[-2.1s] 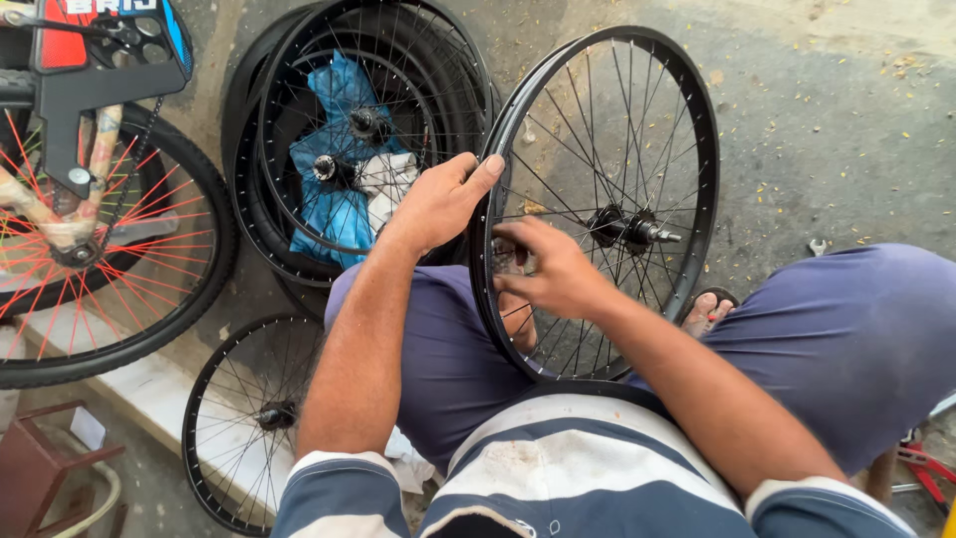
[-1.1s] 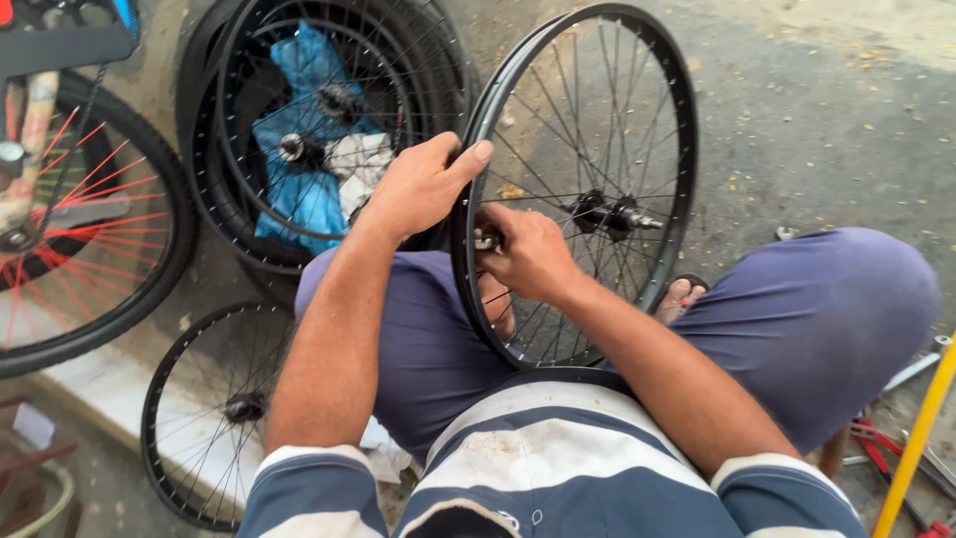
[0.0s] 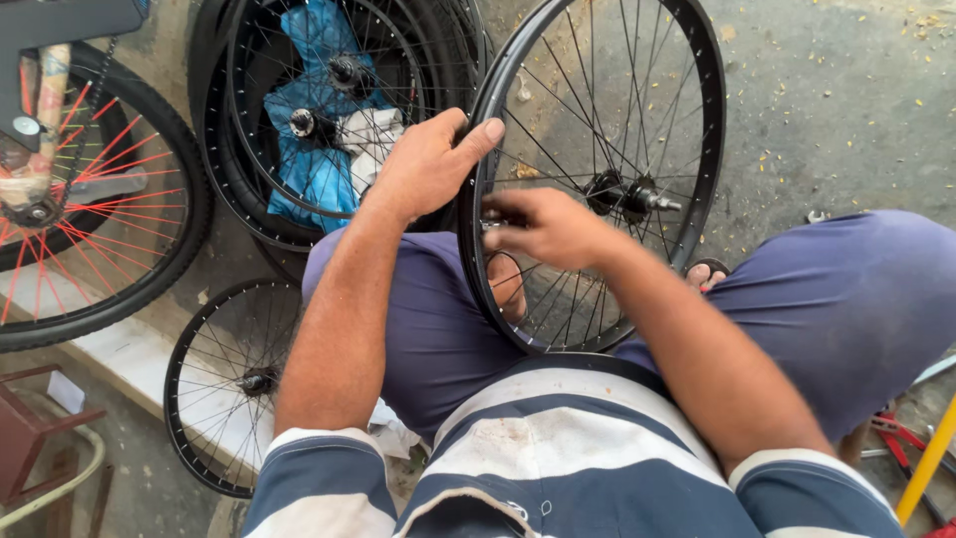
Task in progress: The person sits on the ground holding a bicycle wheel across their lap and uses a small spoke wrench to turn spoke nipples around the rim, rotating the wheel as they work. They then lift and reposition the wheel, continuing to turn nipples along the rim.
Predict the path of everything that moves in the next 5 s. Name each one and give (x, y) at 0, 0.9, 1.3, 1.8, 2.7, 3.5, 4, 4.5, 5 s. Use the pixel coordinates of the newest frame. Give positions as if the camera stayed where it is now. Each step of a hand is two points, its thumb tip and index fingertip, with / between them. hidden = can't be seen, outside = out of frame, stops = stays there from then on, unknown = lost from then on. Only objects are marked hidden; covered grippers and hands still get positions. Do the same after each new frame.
black spoked bicycle wheel: (599, 175) (597, 175) (597, 177) (610, 179) (601, 201) stops
small silver spoke wrench: (491, 221) (496, 214) (493, 217) (499, 220) (500, 244) (496, 252) stops
left hand: (499, 123)/(467, 151) (498, 126)/(462, 157) (500, 128)/(469, 151) (544, 81)/(505, 71) (506, 205)/(478, 181) (506, 170)/(461, 181) (499, 136)/(475, 176) (497, 141)/(471, 160) (504, 138)/(477, 163)
right hand: (477, 253)/(469, 215) (489, 239)/(491, 203) (498, 234)/(512, 209) (499, 234)/(485, 196) (503, 256)/(495, 243) (500, 263)/(497, 241) (514, 249)/(504, 238) (507, 253)/(501, 241) (489, 278)/(471, 251)

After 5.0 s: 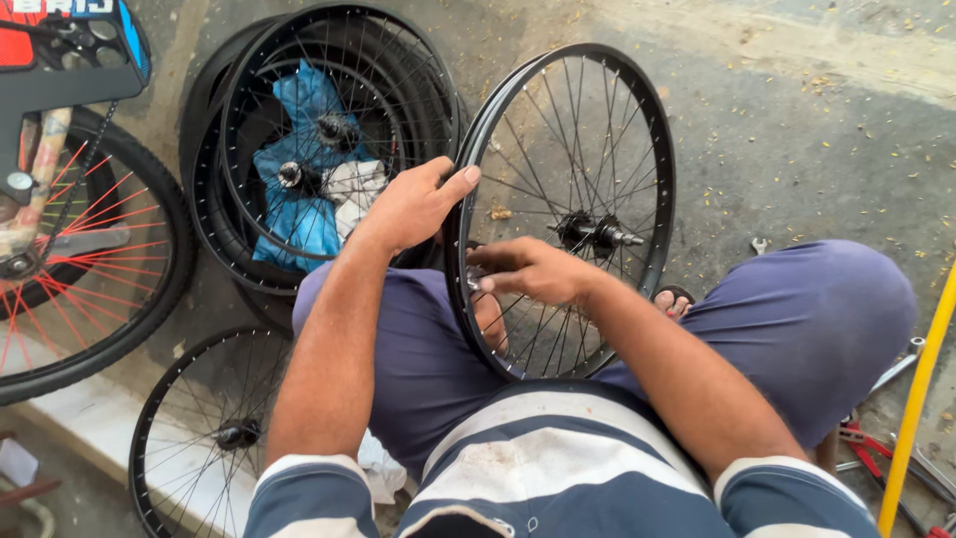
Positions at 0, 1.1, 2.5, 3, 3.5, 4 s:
right hand: (468, 300)/(450, 277) (471, 314)/(475, 287) (494, 276)/(496, 263) (472, 288)/(454, 274) (480, 273)/(487, 249) (478, 306)/(481, 280)

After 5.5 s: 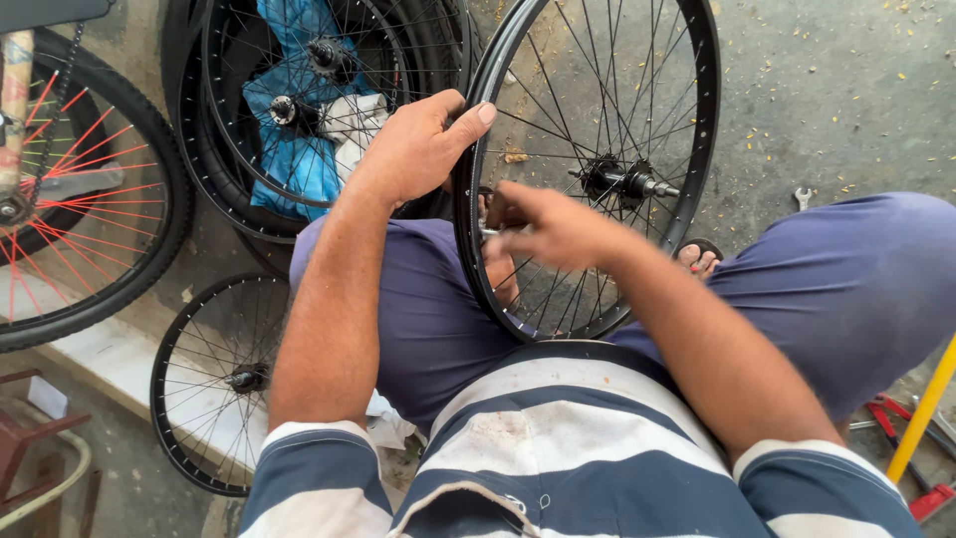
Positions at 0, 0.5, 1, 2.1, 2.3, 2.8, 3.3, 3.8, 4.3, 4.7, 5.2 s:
black spoked bicycle wheel: (595, 164) (591, 164) (597, 165) (616, 160) (617, 161) (604, 162) (591, 160) stops
small silver spoke wrench: (488, 221) (488, 235) (495, 222) (496, 231) (500, 231) (498, 246) (489, 215) (485, 223) (486, 222) (491, 227) (488, 233)
left hand: (491, 113)/(469, 135) (490, 111)/(465, 135) (494, 109)/(472, 132) (512, 110)/(483, 134) (511, 112)/(487, 137) (495, 136)/(477, 74) (489, 121)/(460, 138) (481, 128)/(455, 148) (484, 129)/(454, 149) (489, 128)/(461, 140) (494, 116)/(463, 128)
right hand: (484, 261)/(492, 238) (478, 253)/(455, 225) (496, 243)/(495, 210) (496, 231)/(500, 211) (499, 242)/(479, 224) (507, 248)/(509, 236) (499, 215)/(495, 207) (482, 244)/(483, 227) (492, 216)/(495, 202) (485, 227)/(490, 194) (499, 234)/(499, 216)

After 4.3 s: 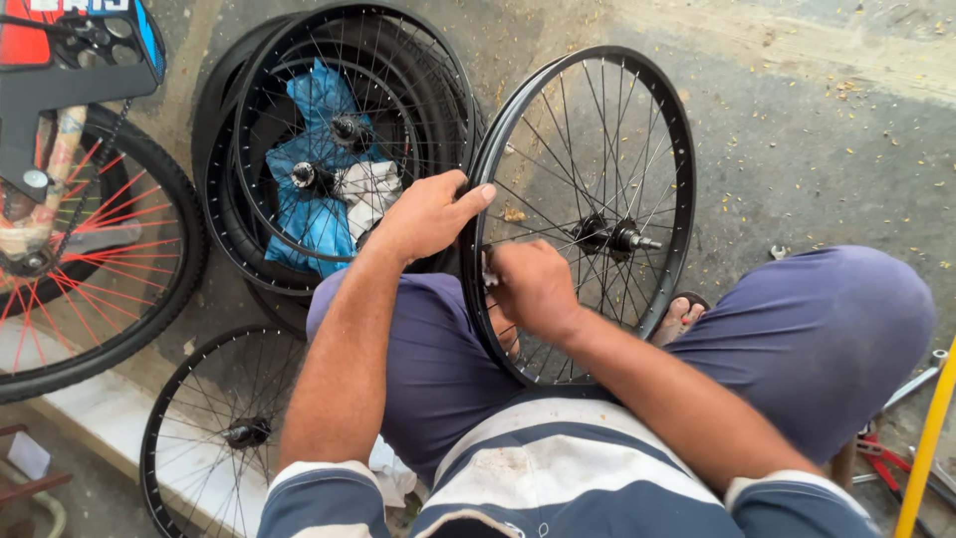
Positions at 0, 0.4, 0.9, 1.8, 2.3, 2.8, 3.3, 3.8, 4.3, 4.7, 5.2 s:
left hand: (489, 192)/(461, 209) (494, 191)/(468, 202) (498, 181)/(470, 191) (500, 182)/(466, 193) (508, 181)/(473, 191) (502, 182)/(470, 193) (501, 183)/(465, 196) (509, 156)/(483, 140) (496, 195)/(456, 206) (492, 193)/(457, 204) (486, 187)/(459, 206)
right hand: (495, 268)/(499, 256) (489, 278)/(494, 248) (501, 285)/(501, 268) (496, 293)/(500, 278) (489, 281)/(491, 261) (500, 314)/(489, 282) (505, 294)/(496, 271) (499, 296)/(489, 261) (493, 264)/(488, 266) (494, 284)/(491, 259) (499, 290)/(494, 260)

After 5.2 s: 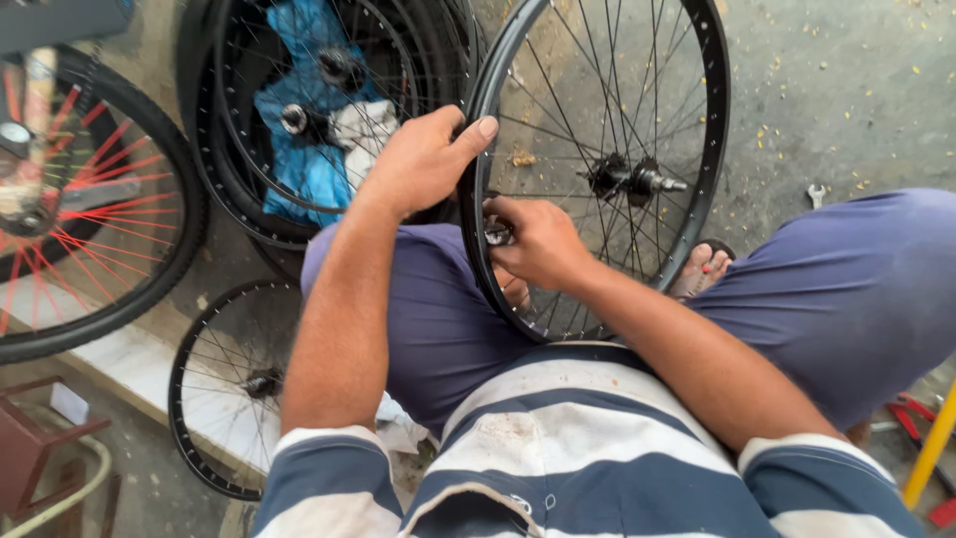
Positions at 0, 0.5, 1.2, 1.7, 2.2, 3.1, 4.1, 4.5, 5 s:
small silver spoke wrench: (496, 233) (493, 229) (497, 227) (498, 232) (493, 227) hidden (506, 235) (507, 228) (522, 207)
left hand: (489, 127)/(459, 150) (479, 115)/(457, 152) (495, 125)/(462, 144) (499, 126)/(459, 150) (501, 123)/(460, 144) (512, 120)/(467, 136) (511, 120)/(471, 141) (512, 96)/(490, 74) (502, 132)/(472, 163)
right hand: (506, 242)/(501, 209) (489, 243)/(486, 232) (492, 251)/(483, 211) (496, 243)/(493, 219) (503, 234)/(509, 219) (503, 240)/(508, 228) (511, 251)/(503, 222) (501, 250)/(496, 217) (526, 228)/(530, 207)

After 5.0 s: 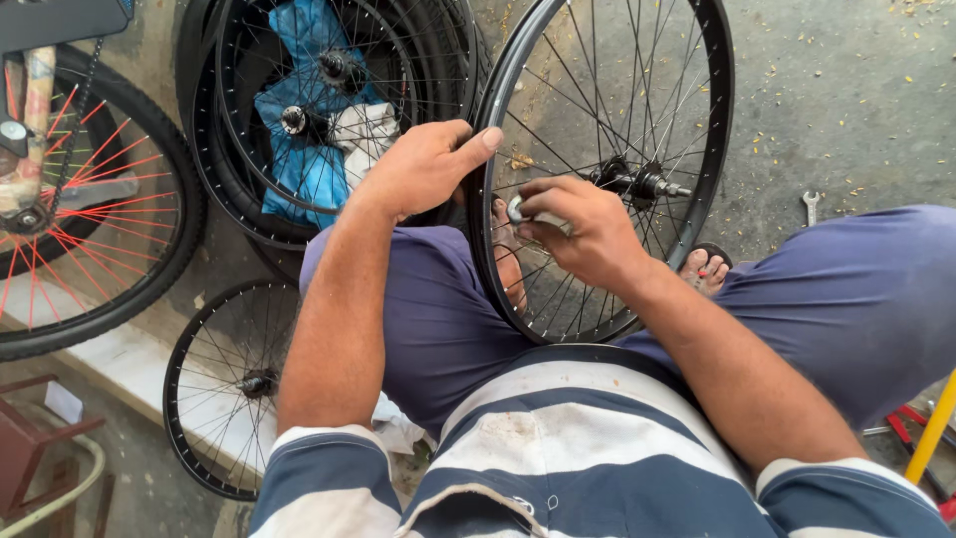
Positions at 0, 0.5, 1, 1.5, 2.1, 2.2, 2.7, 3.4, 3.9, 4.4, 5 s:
small silver spoke wrench: (520, 211) (498, 227) (496, 226) (496, 224) (496, 230) (496, 228) (498, 226) (499, 234) (499, 230) (504, 230) hidden
left hand: (500, 136)/(470, 167) (498, 141)/(464, 175) (499, 139)/(465, 171) (500, 131)/(461, 142) (494, 126)/(462, 141) (496, 127)/(464, 138) (499, 125)/(467, 138) (505, 123)/(471, 133) (502, 121)/(472, 135) (504, 128)/(470, 144) (501, 124)/(471, 135)
right hand: (524, 232)/(527, 211) (514, 234)/(510, 225) (493, 248)/(498, 230) (499, 242)/(507, 213) (492, 262)/(493, 238) (497, 253)/(518, 227) (502, 237)/(506, 210) (502, 244)/(504, 219) (493, 254)/(481, 223) (515, 245)/(498, 216) (498, 221)/(488, 194)

